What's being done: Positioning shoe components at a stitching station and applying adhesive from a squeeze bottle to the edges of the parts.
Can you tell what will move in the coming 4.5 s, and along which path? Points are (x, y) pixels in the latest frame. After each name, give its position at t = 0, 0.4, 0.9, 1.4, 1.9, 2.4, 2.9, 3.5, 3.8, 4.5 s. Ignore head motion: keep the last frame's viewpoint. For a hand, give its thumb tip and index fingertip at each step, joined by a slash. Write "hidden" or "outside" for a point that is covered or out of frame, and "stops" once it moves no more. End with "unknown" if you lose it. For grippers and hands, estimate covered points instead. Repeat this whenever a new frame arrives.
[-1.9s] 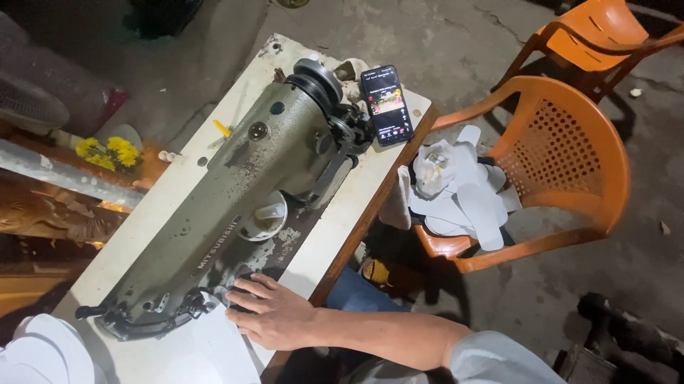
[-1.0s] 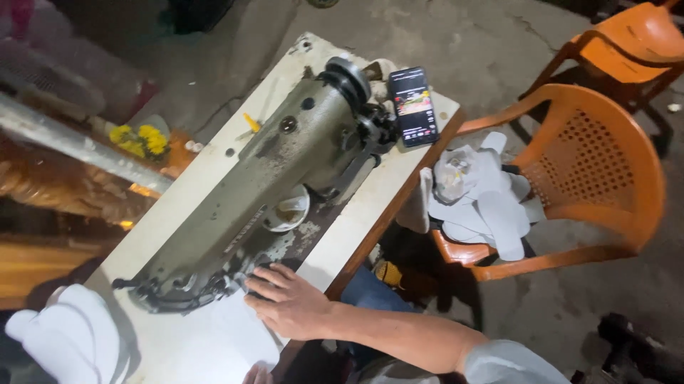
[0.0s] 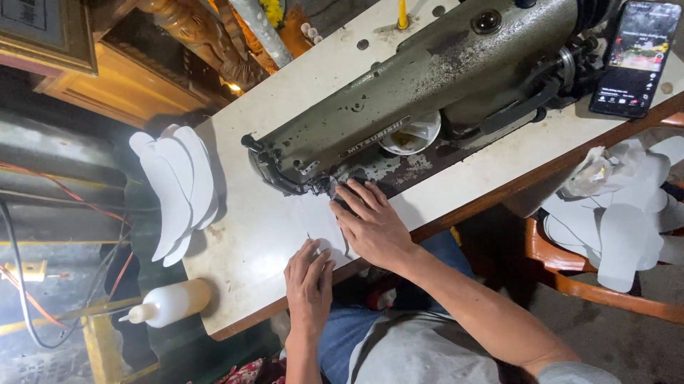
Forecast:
white shoe insole: (318, 224) (317, 219) (315, 213) (315, 210) (313, 208) (316, 208) (316, 208) (314, 197) (314, 193) (271, 137)
white shoe insole: (621, 245) (621, 245) (621, 245) (621, 245) (621, 245) (621, 245) (621, 245) (621, 245) (627, 231) (610, 242)
left hand: (331, 264)/(329, 253) (330, 259)/(324, 244) (328, 253)/(322, 238) (327, 247)/(320, 231) (324, 243)/(314, 225) (325, 237)/(314, 216) (323, 228)/(310, 210) (318, 221)/(309, 203) (305, 215)/(301, 199) (305, 212)/(297, 200)
right hand: (340, 224)/(331, 203) (340, 224)/(330, 204) (339, 224)/(330, 204) (339, 225)/(330, 205) (339, 227)/(329, 205) (343, 224)/(336, 206) (426, 280)/(414, 266) (560, 231)/(579, 213) (604, 250)/(625, 244) (622, 246)/(637, 239)

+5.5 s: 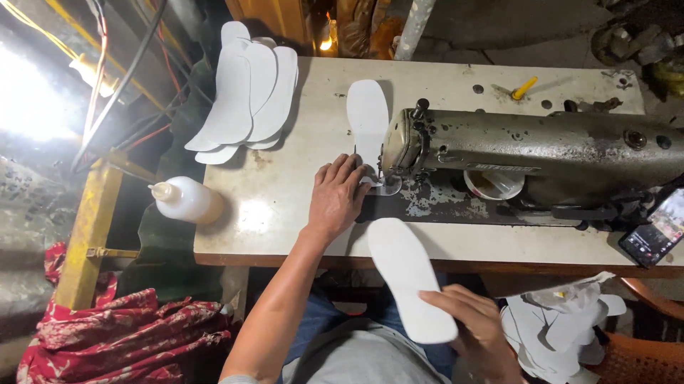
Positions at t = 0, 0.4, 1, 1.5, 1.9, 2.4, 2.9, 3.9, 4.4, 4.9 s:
white shoe insole: (368, 123) (373, 117) (380, 102) (381, 108) (340, 135) (327, 167) (331, 208) hidden hidden hidden
white shoe insole: (410, 279) (378, 262) (397, 233) (383, 234) (378, 231) (380, 224) (381, 220) (388, 210) stops
left hand: (367, 184)/(365, 166) (363, 177)/(362, 160) (354, 161)/(347, 139) (350, 163)/(342, 142) (323, 180)/(310, 164) (327, 217)/(314, 205) (305, 259)/(315, 244) (372, 261)/(372, 235) (370, 259)/(371, 231) (370, 255)/(373, 230)
right hand: (437, 323)/(424, 298) (384, 295)/(386, 270) (416, 241)/(393, 234) (398, 245)/(380, 223) (387, 253)/(383, 224) (388, 245)/(386, 221) (385, 244)/(388, 215) (390, 240)/(394, 205) (388, 236)/(400, 203) (386, 236)/(398, 200)

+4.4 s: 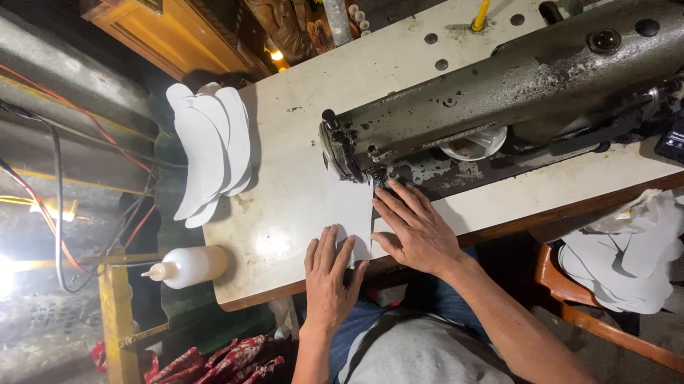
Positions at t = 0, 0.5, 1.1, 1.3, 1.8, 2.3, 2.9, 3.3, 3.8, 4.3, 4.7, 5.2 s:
white shoe insole: (352, 213) (351, 213) (352, 212) (351, 211) (351, 206) (351, 200) (355, 199) (354, 196) (352, 191) (329, 152) (319, 143) (310, 144)
left hand: (365, 263)/(353, 237) (363, 259)/(355, 236) (360, 253)/(355, 237) (361, 252)/(354, 234) (365, 245)/(352, 226) (368, 233)/(351, 210) (370, 229)/(351, 191) (368, 223)/(347, 185) (366, 216)/(348, 178) (361, 207)/(343, 169) (356, 199)/(341, 172) (359, 197)/(344, 169)
right hand: (373, 236)/(372, 199) (371, 236)/(370, 197) (371, 232)/(367, 200) (371, 232)/(366, 200) (371, 231)/(365, 200) (371, 229)/(365, 197) (372, 226)/(368, 196) (374, 226)/(369, 202) (372, 226)/(369, 202) (362, 223)/(364, 199) stops

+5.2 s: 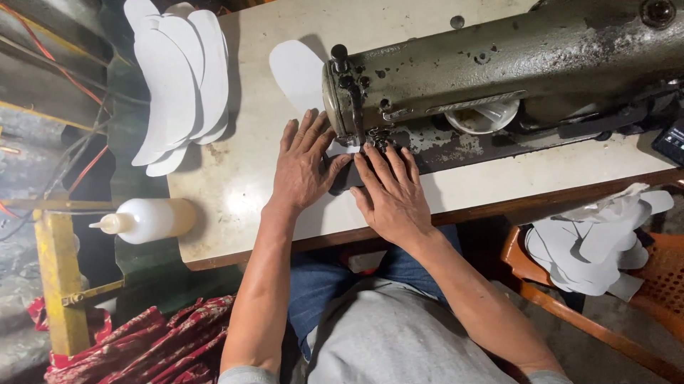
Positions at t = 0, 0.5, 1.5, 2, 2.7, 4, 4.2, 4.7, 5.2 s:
white shoe insole: (305, 91) (289, 113) (295, 180) (337, 186) (351, 178) (347, 171) (346, 166) (344, 161) (342, 155)
left hand: (354, 159)/(339, 127) (349, 164)/(337, 139) (350, 182)/(345, 157) (350, 202)/(353, 180) (363, 212)/(356, 184) (352, 207)/(341, 170) (346, 201)/(338, 166) (343, 191)/(337, 155) (341, 183)/(336, 147)
right hand: (352, 189)/(356, 156) (352, 187)/(355, 157) (355, 188)/(355, 159) (361, 183)/(355, 162) (367, 179)/(361, 162) (369, 180)/(364, 162) (368, 182)/(363, 163) (361, 187)/(362, 164) (358, 186)/(360, 166)

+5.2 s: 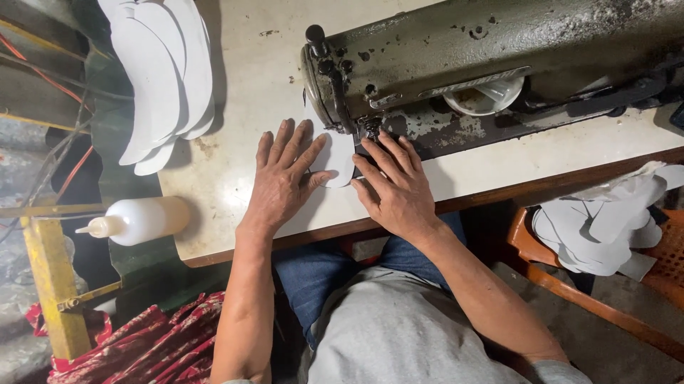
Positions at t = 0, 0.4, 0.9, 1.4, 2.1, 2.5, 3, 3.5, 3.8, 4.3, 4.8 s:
white shoe insole: (333, 146) (332, 141) (325, 129) (300, 85) (290, 86) (279, 105) (273, 136) (276, 159) (284, 171) (319, 171) (324, 179)
left hand: (334, 175)/(327, 137) (334, 167)/(325, 128) (332, 158)/(325, 124) (335, 153)/(325, 119) (336, 154)/(330, 131) (337, 158)/(332, 133) (342, 165)/(335, 137) (343, 173)/(325, 144) (343, 176)/(331, 150) (344, 200)/(330, 172) (341, 242)/(331, 217)

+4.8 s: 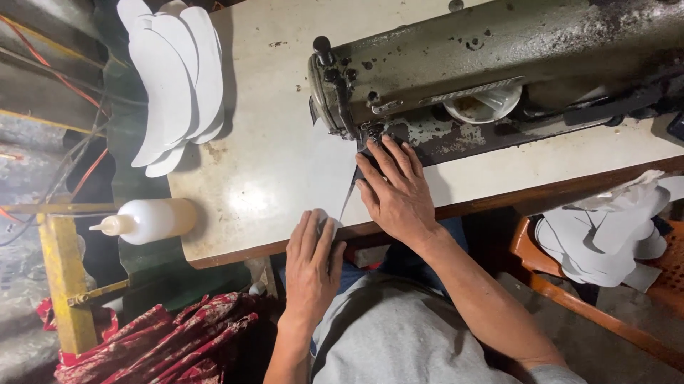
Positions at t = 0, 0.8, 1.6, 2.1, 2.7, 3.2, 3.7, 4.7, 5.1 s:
white shoe insole: (327, 181) (338, 180) (338, 165) (339, 154) (339, 150) (340, 148) (339, 145) (328, 124) (323, 114)
left hand: (343, 243)/(333, 219) (337, 242)/(344, 227) (351, 216)/(342, 176) (355, 207)/(332, 154) (357, 198)/(329, 139) (354, 188)/(328, 128) (354, 178)/(328, 115) (347, 158)/(328, 106) (343, 153)/(324, 107)

